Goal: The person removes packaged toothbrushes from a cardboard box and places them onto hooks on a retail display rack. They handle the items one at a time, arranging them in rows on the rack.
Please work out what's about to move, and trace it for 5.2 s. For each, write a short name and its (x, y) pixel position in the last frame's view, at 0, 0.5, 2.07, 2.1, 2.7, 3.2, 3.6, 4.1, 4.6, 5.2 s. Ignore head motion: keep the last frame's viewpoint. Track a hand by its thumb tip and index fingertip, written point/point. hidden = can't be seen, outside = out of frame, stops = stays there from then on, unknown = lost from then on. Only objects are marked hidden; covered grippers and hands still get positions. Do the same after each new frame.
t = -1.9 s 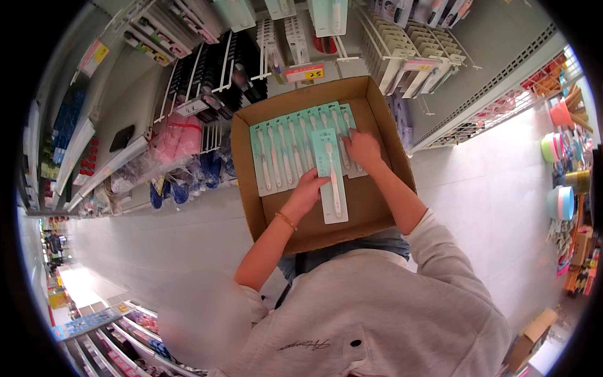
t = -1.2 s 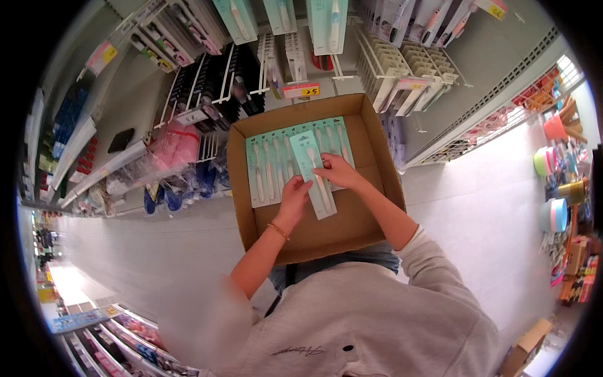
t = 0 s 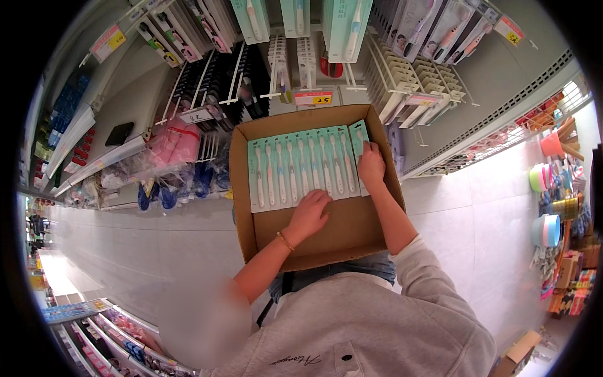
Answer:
stack of mint green toothbrush packs: (348, 26) (348, 26) (348, 26) (348, 26) (344, 12) (348, 28) (356, 43) (364, 42) (357, 39) (353, 40)
left hand: (325, 214)/(329, 200) (324, 214)/(328, 202) outside outside outside (344, 27)/(343, 23) (355, 38)/(352, 35) (360, 29)/(363, 30) (359, 34)/(355, 32) (355, 40)/(351, 34)
right hand: (363, 158)/(365, 145) (352, 162)/(358, 149) (336, 161)/(351, 133) (336, 160)/(352, 133) (339, 160)/(354, 135) (346, 151)/(360, 129) (395, 118)/(392, 105) (415, 89)/(399, 76) (396, 76)/(375, 66) (397, 77)/(375, 62)

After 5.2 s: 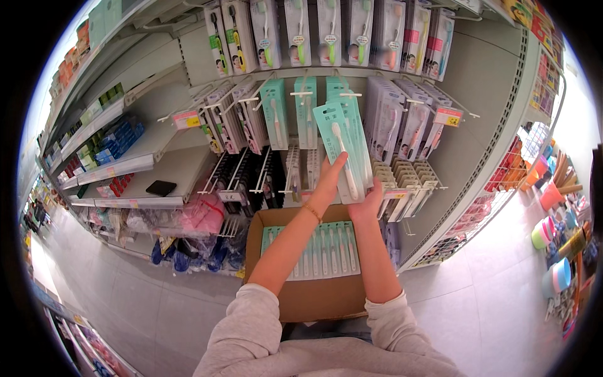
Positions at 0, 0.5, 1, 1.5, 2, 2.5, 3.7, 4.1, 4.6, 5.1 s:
stack of mint green toothbrush packs: (344, 153) (343, 153) (349, 145) (356, 145) (348, 161) (340, 166) (306, 283) stops
left hand: (343, 153)/(343, 148) (339, 151)/(348, 148) (356, 155)/(343, 144) (360, 158)/(347, 145) (348, 177)/(350, 167) (330, 183)/(346, 174) (300, 287)/(315, 284) stops
right hand: (376, 178)/(361, 168) (372, 175)/(363, 167) (361, 173)/(364, 162) (357, 175)/(368, 162) (348, 200)/(376, 180) (334, 213)/(371, 185) (367, 259)/(372, 243) (363, 261)/(372, 244) (346, 268)/(360, 257) (338, 254)/(351, 243)

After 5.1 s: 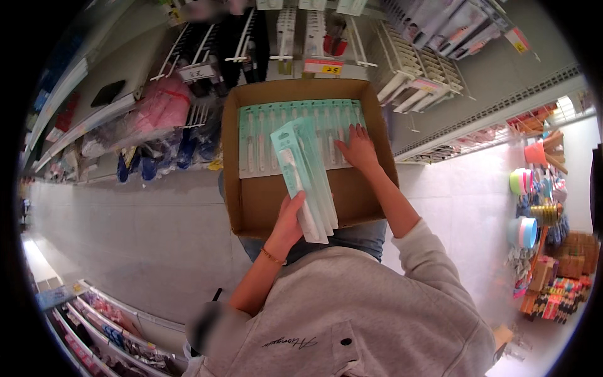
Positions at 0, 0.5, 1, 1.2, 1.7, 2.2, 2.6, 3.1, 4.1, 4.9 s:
stack of mint green toothbrush packs: (303, 181) (259, 183) (216, 202) (223, 198) (237, 187) (230, 193) (231, 192) (236, 191) hidden hidden
mint green toothbrush pack: hidden (286, 143) (255, 180) stops
mint green toothbrush pack: hidden hidden hidden hidden (261, 167) (276, 162) (267, 183) stops
left hand: (301, 191)/(316, 183) (257, 194)/(265, 182) (212, 218)/(221, 203) (218, 211)/(228, 198) (241, 192)/(241, 181) (227, 201)/(235, 185) (224, 202)/(233, 186) (231, 200)/(237, 186) (250, 197)/(249, 185) (253, 198)/(252, 187)
right hand: (337, 142)/(352, 129) (296, 148)/(292, 153) (262, 183)/(269, 187) (263, 186)/(271, 186) (273, 165)/(271, 169) (284, 163)/(285, 165) (275, 183)/(278, 183) (267, 182)/(273, 185) (284, 178)/(287, 180) (268, 186)/(270, 190)

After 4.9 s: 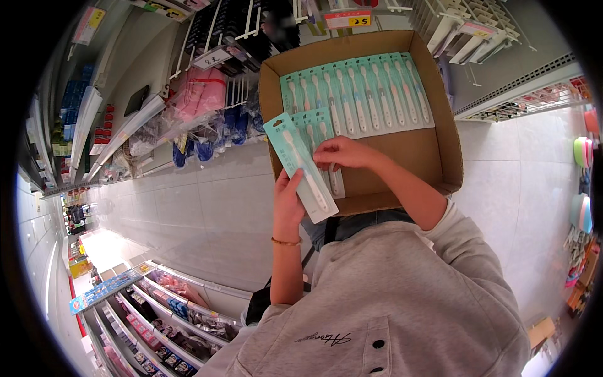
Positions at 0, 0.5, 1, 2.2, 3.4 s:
mint green toothbrush pack: (301, 168) (348, 125) (341, 149) stops
left hand: (301, 173)/(300, 160) (344, 187)/(333, 166) (345, 187)/(334, 171) (458, 238)/(463, 221) (492, 219)/(492, 215)
right hand: (317, 157)/(320, 161) (352, 124)/(356, 120) (347, 148)/(351, 149) (377, 87)/(384, 92) (387, 78)/(386, 74)

